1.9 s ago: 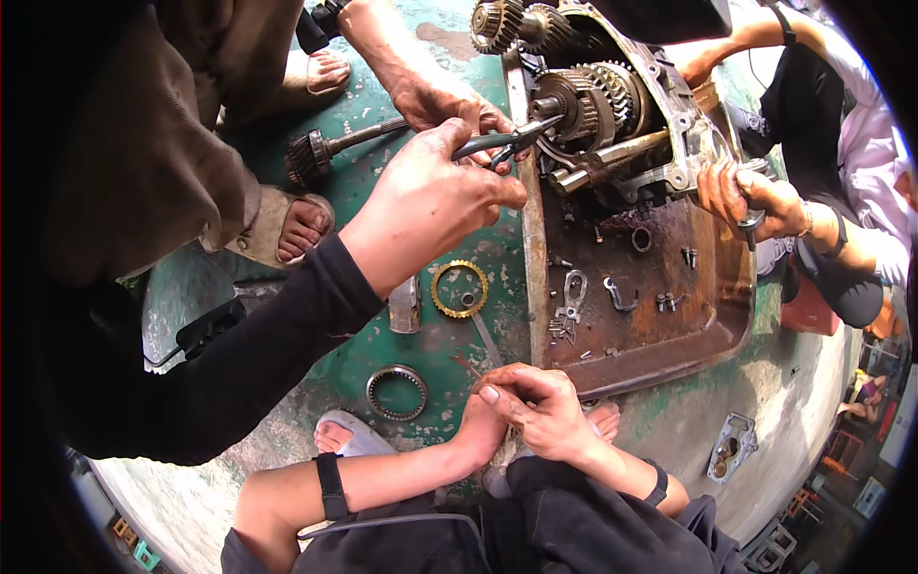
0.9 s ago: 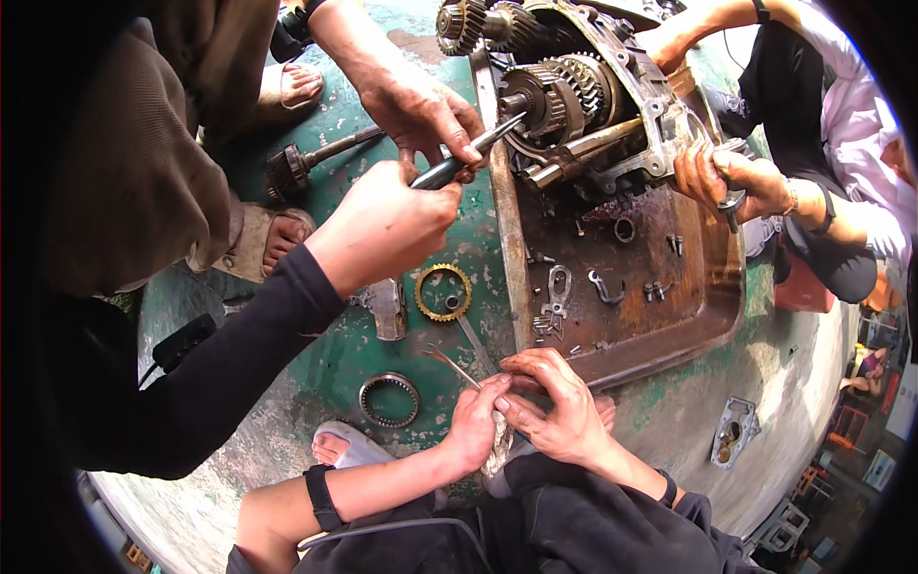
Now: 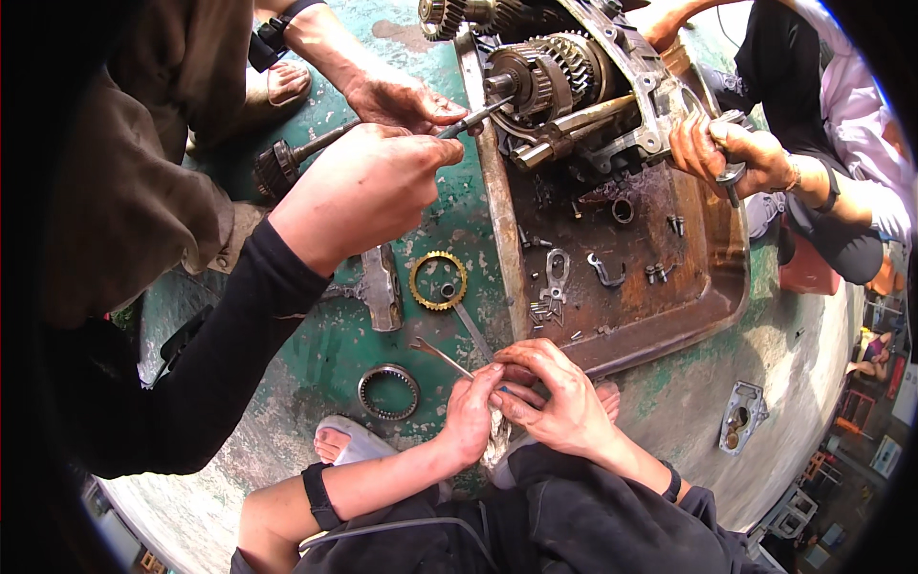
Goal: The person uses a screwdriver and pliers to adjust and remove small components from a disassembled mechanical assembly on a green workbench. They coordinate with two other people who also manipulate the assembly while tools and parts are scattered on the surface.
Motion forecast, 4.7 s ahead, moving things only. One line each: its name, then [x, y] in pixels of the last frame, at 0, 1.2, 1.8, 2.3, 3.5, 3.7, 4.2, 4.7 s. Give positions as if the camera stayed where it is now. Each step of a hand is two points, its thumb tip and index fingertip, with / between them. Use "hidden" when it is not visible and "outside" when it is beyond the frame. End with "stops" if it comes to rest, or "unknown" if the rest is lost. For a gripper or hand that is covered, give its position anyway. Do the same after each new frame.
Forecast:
blue-handled pry tool: [475, 379] [475, 376] [477, 368] [474, 367] [423, 392] [431, 388] [449, 368] [464, 352]
crumpled white rag: [498, 436] [484, 421] [480, 413] [479, 411] [424, 427] [426, 424] [449, 412] [472, 392]
green-handled screwdriver: hidden hidden hidden hidden hidden hidden [510, 371] [551, 353]
left hand: [494, 359]/[524, 371] [466, 339]/[506, 347] [459, 332]/[496, 335] [459, 332]/[493, 333] [430, 367]/[433, 360] [435, 366]/[438, 359] [445, 339]/[453, 341] [465, 328]/[466, 329]
right hand: [497, 397]/[503, 354] [494, 392]/[516, 325] [496, 393]/[514, 327] [496, 390]/[510, 329] [376, 237]/[366, 204] [418, 273]/[424, 260] [497, 411]/[493, 368] [546, 373]/[558, 340]

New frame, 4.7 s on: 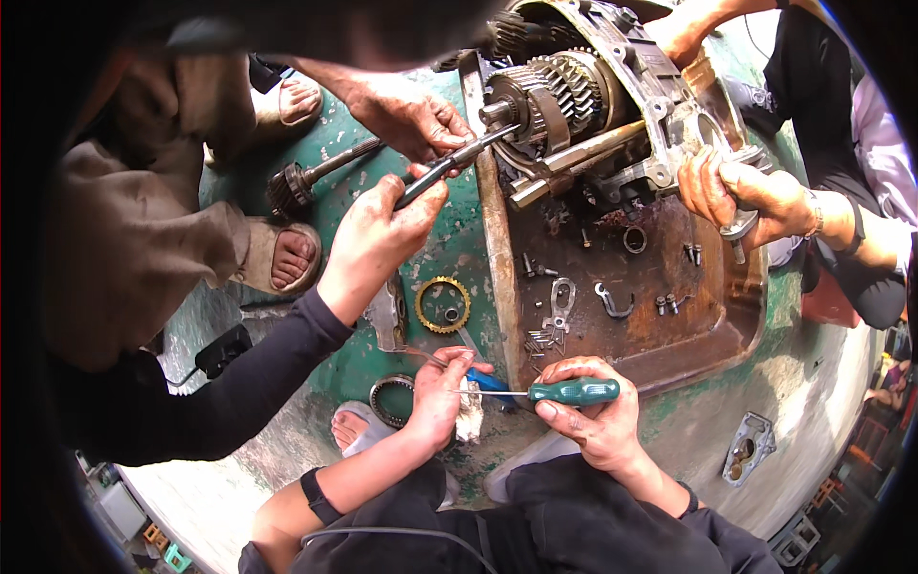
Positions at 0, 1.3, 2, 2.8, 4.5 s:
blue-handled pry tool: [465, 373] [469, 373] [471, 373] [472, 374] [483, 368]
crumpled white rag: [469, 412] [476, 411] [478, 412] [480, 413] [502, 407]
left hand: [467, 351]/[469, 350] [474, 358]/[475, 358] [476, 357]/[477, 356] [480, 356]/[479, 356] [495, 353]/[500, 356]
right hand: [529, 411]/[545, 380] [543, 389]/[535, 368] [546, 388]/[537, 367] [550, 385]/[547, 355] [566, 395]/[564, 361]

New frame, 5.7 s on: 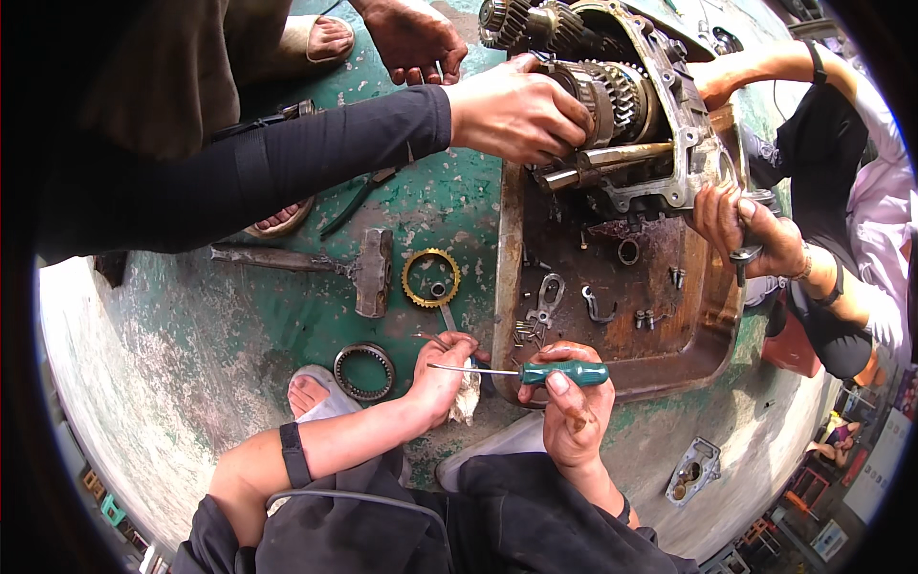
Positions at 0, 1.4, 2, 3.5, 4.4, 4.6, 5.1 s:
green-handled screwdriver: [524, 373] [525, 372] [525, 370] [539, 366] [539, 341] [527, 325] [512, 343]
right hand: [549, 379]/[546, 350] [548, 378]/[544, 351] [549, 374]/[545, 348] [526, 376]/[548, 350] [517, 368]/[539, 338] stops

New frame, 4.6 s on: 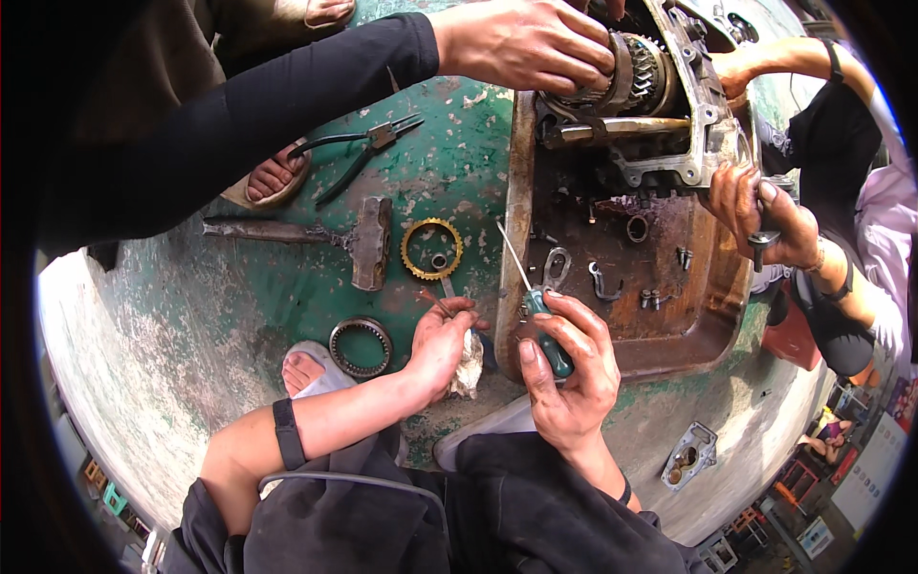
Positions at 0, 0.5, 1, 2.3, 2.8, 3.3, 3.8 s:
blue-handled pry tool: [453, 317] [454, 318] [454, 317] [426, 285] stops
crumpled white rag: [468, 364] [468, 366] [469, 365] [423, 339] [426, 335] [430, 330] [433, 324]
green-handled screwdriver: [535, 301] [518, 320] [512, 314] [507, 304] [505, 306] [511, 301] [514, 301]
toothed brass ring: [432, 248] [432, 248] [432, 248] [432, 248] [437, 251] [473, 245] [462, 234]
left hand: [470, 313]/[470, 303] [470, 313]/[468, 300] [469, 312]/[467, 295] [444, 280]/[427, 253] [445, 289]/[431, 283] [460, 270]/[455, 262] [461, 263]/[453, 253]

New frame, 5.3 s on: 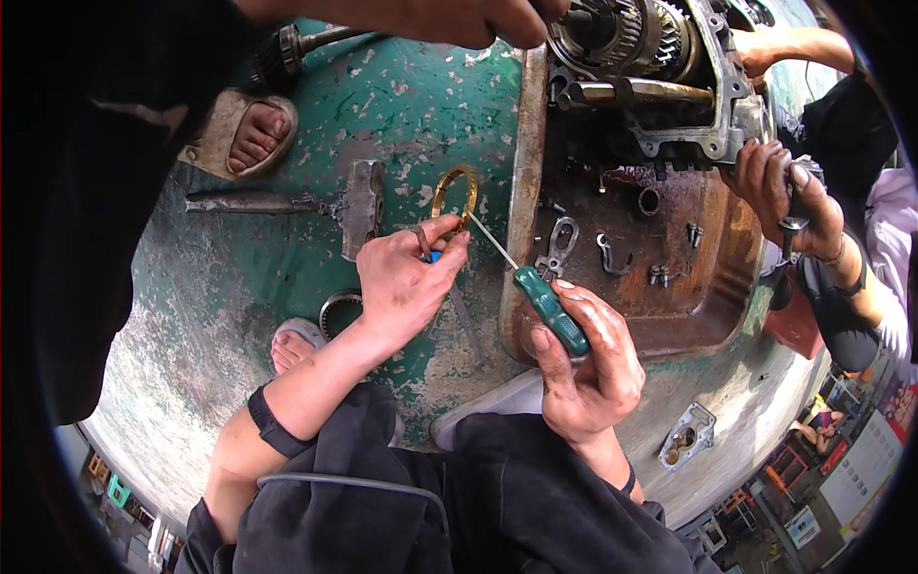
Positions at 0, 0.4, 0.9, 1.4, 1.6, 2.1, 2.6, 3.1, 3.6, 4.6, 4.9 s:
blue-handled pry tool: [430, 254] [425, 259] [426, 265] [409, 257] [405, 257] [390, 241] [384, 240] [386, 244] [384, 244] [389, 250] [377, 266]
crumpled white rag: hidden hidden [424, 291] [413, 286] [410, 286] [390, 273] [386, 276] [389, 277] [387, 279] [389, 283] [371, 300]
green-handled screwdriver: [524, 276] [499, 268] [487, 273] [505, 281] [508, 287] [892, 291] outside outside outside outside outside
toothed brass ring: [455, 198] [449, 203] [432, 202] [422, 201] [421, 201] [417, 194] [418, 196] [419, 196] [420, 197] [427, 205] [405, 221]
left hand: [460, 238]/[445, 217] [451, 232]/[441, 223] [438, 225]/[429, 220] [420, 216]/[416, 214] [416, 216]/[415, 213] [404, 202]/[404, 199] [400, 206]/[402, 204] [402, 206]/[404, 204] [404, 210]/[404, 207] [417, 217]/[414, 220] [403, 230]/[404, 242]
right hand: [535, 327]/[564, 297] [502, 321]/[523, 288] [493, 325]/[515, 288] [507, 329]/[545, 281] [507, 333]/[547, 283] unknown

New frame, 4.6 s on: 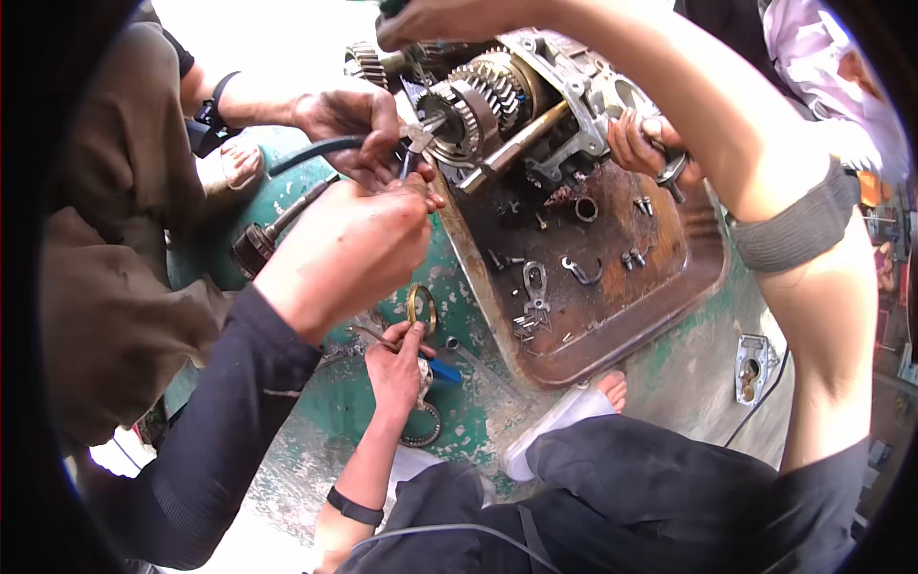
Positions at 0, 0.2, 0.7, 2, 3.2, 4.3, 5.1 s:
blue-handled pry tool: [412, 356] [408, 373] [388, 472] [392, 460] [410, 446] [404, 441] [401, 444]
crumpled white rag: [423, 380] [415, 398] hidden hidden hidden hidden hidden
green-handled screwdriver: [392, 40] [430, 20] [409, 38] [401, 71] [505, 152] [499, 165] [502, 169]
toothed brass ring: [422, 310] [411, 330] [419, 439] [437, 426] [443, 409] stops
left hand: [418, 323]/[419, 326] [412, 338]/[419, 346] [421, 465]/[413, 461] [429, 452]/[425, 444] [441, 439]/[439, 431] stops
right hand: [387, 32]/[430, 13] outside [396, 16]/[379, 12] [370, 24]/[365, 14] [522, 181]/[517, 141] [531, 197]/[529, 171] [539, 206]/[536, 178]

